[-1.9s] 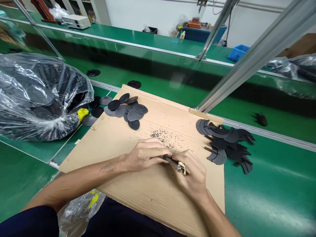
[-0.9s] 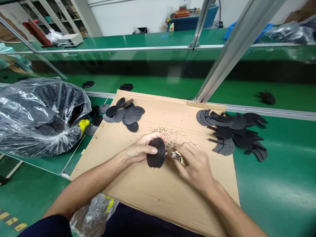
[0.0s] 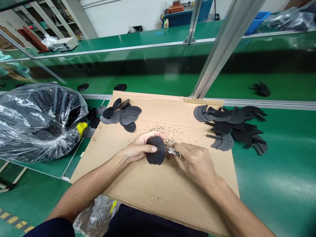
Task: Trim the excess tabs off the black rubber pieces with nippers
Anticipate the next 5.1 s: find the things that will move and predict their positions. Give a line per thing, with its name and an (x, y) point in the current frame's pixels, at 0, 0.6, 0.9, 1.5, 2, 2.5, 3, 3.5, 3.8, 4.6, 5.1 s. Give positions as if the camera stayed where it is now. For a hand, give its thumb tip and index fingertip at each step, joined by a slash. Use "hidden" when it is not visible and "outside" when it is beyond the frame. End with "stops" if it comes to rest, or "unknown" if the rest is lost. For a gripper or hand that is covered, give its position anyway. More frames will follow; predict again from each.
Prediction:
cream-handled metal nippers: (174, 152) (176, 144) (169, 145) (166, 146) (166, 145) (169, 142) (179, 144) (185, 148) (178, 159) (172, 153) (171, 151)
stack of black rubber ovals: (156, 150) (153, 139) (148, 134) (153, 140) (152, 140) (148, 139) (159, 143) (166, 145) (171, 147) (155, 106) (147, 93)
left hand: (157, 150)/(162, 139) (158, 138)/(157, 128) (153, 131)/(153, 124) (158, 137)/(158, 132) (158, 137)/(157, 132) (154, 136)/(156, 131) (158, 137)/(159, 133) (161, 145)/(157, 141) (155, 144)/(162, 138) (150, 105)/(152, 105) (153, 87)/(153, 89)
right hand: (177, 149)/(173, 151) (183, 146)/(180, 144) (177, 146)/(173, 141) (174, 146)/(168, 141) (175, 146)/(167, 140) (182, 146)/(173, 139) (181, 145)/(176, 136) (173, 147)/(174, 139) (177, 150)/(172, 152) (180, 150)/(171, 144) (177, 153)/(172, 145)

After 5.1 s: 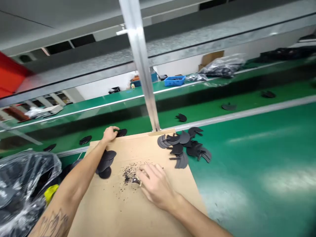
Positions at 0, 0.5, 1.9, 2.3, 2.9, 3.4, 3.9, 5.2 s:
cream-handled metal nippers: (137, 181) (137, 181) (147, 167) (152, 163) (135, 184) (142, 177) (141, 171) (140, 178)
stack of black rubber ovals: (121, 133) (113, 133) stops
stack of tabbed black rubber pieces: (181, 118) (181, 118) (157, 164) (158, 168) (154, 171) (155, 177) (157, 177) (153, 177)
black rubber oval: hidden hidden hidden (108, 151) (126, 172) (124, 175) (121, 169) (128, 177)
left hand: (120, 129)/(120, 131) (175, 131)/(179, 129) (113, 158)/(115, 151) (108, 153)/(109, 149) (113, 166)/(131, 163) (121, 175)/(130, 170) (116, 168)/(127, 161) (121, 178)/(127, 169)
right hand: (143, 181)/(136, 174) (145, 184)/(141, 177) (137, 165)/(141, 167) (140, 160)/(147, 164) (131, 184)/(126, 175) (132, 178)/(131, 169) (128, 173)/(134, 173) (129, 177)/(134, 176)

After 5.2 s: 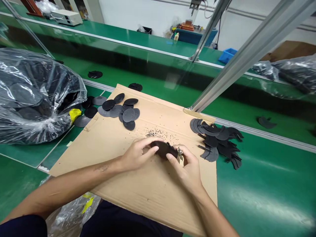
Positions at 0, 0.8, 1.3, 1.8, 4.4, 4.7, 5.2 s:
cream-handled metal nippers: (181, 158) (177, 164) (174, 163) (174, 166) (172, 149) (170, 157) (163, 155)
stack of tabbed black rubber pieces: (165, 150) (161, 158) (162, 156) (156, 159) (148, 141) (145, 147) (144, 149)
black rubber oval: (159, 146) (154, 156) (157, 154) (150, 157) (149, 138) (147, 144) (146, 146)
left hand: (157, 146)/(164, 140) (161, 159)/(166, 153) (161, 158)/(167, 152) (162, 162)/(161, 158) (152, 139)/(156, 129) (149, 144)/(157, 135) (148, 146)/(158, 138)
right hand: (168, 151)/(171, 151) (166, 158)/(163, 157) (163, 158)/(161, 155) (163, 161)/(161, 157) (168, 153)/(169, 140) (166, 158)/(166, 144) (165, 160)/(162, 146)

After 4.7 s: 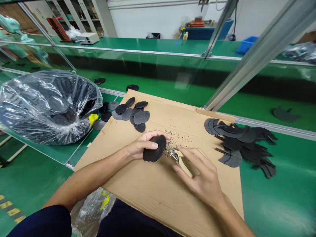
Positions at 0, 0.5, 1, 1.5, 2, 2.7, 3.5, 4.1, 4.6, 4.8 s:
cream-handled metal nippers: (180, 161) (173, 158) (182, 154) (184, 151) (176, 154) (177, 153) (183, 152) stops
stack of tabbed black rubber pieces: (154, 149) (153, 152) (156, 147) (160, 149) (160, 143) (161, 145) (161, 161) (164, 132) (163, 133) (164, 135)
black rubber oval: (156, 147) (155, 149) (157, 144) (160, 146) (161, 140) (163, 142) (167, 154) (160, 132) (163, 134) (164, 136)
left hand: (157, 146)/(166, 138) (157, 148)/(167, 141) (160, 143)/(159, 139) (166, 146)/(167, 139) (162, 138)/(162, 133) (165, 144)/(164, 139) (167, 153)/(174, 143) (161, 133)/(158, 128) (163, 135)/(167, 131) (164, 136)/(169, 132)
right hand: (176, 162)/(175, 147) (175, 164)/(171, 149) (182, 156)/(179, 145) (186, 151)/(185, 141) (177, 157)/(178, 145) (185, 153)/(181, 147) (188, 150)/(185, 142) (189, 148)/(190, 140) (185, 150)/(186, 141) (185, 151)/(186, 141)

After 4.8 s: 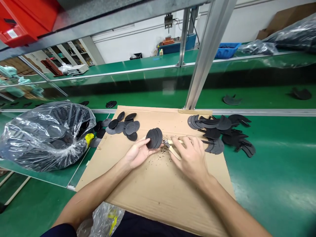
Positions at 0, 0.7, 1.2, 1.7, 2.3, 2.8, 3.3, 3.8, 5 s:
cream-handled metal nippers: (171, 147) (173, 145) (172, 148) (169, 151) (171, 147) (173, 144) (180, 142) (184, 144) (179, 152)
stack of tabbed black rubber pieces: (155, 138) (151, 112) (149, 104) (145, 104) (140, 104) stops
stack of tabbed black rubber pieces: (232, 100) (232, 100) (232, 100) (232, 100) (231, 106) (271, 99) (163, 149) (166, 148) (158, 150)
black rubber oval: (152, 138) (148, 112) (147, 104) hidden hidden hidden hidden hidden hidden
black rubber oval: (130, 117) (130, 117) (130, 117) (130, 117) (130, 117) (130, 117) (130, 117) (132, 114) (153, 148)
left hand: (152, 138)/(155, 134) (143, 106)/(147, 112) (149, 102)/(149, 102) (162, 109)/(160, 109) (223, 108)/(227, 104) (233, 99)/(236, 100) (162, 150)/(163, 143) (133, 114)/(133, 112) (150, 149)/(151, 144)
right hand: (172, 147)/(171, 139) (175, 145)/(173, 137) (175, 150)/(172, 141) (171, 156)/(171, 146) (170, 159)/(166, 158) (177, 147)/(175, 140) (168, 144)/(171, 141) (171, 142)/(178, 140) (167, 149)/(174, 150)

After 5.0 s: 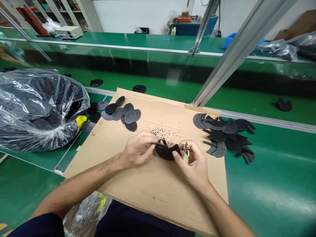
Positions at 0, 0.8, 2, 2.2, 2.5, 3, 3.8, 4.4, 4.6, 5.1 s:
cream-handled metal nippers: (186, 153) (183, 154) (177, 166) (178, 165) (178, 163) (168, 158) (170, 162) (173, 147) (174, 147) (166, 149)
stack of tabbed black rubber pieces: (168, 151) (164, 149) (157, 160) (159, 158) (156, 156) (147, 159) (150, 163) (155, 157) (157, 148) (155, 142)
black rubber oval: (157, 144) (155, 144) (154, 160) (156, 158) (152, 156) (149, 154) (150, 158) (155, 151) (154, 141) (152, 139)
left hand: (153, 145)/(157, 140) (160, 147)/(156, 144) (157, 156)/(165, 157) (161, 158)/(167, 153) (163, 160)/(164, 148) (154, 149)/(156, 151) (156, 154)/(157, 156) (161, 149)/(165, 141) (155, 137)/(158, 132) (155, 138)/(155, 136)
right hand: (174, 148)/(180, 149) (169, 148)/(175, 150) (169, 160)/(167, 161) (167, 159)/(168, 161) (166, 159)/(167, 158) (161, 159)/(161, 153) (166, 158)/(163, 159) (176, 148)/(175, 145) (176, 147)/(176, 145) (164, 148)/(169, 148)

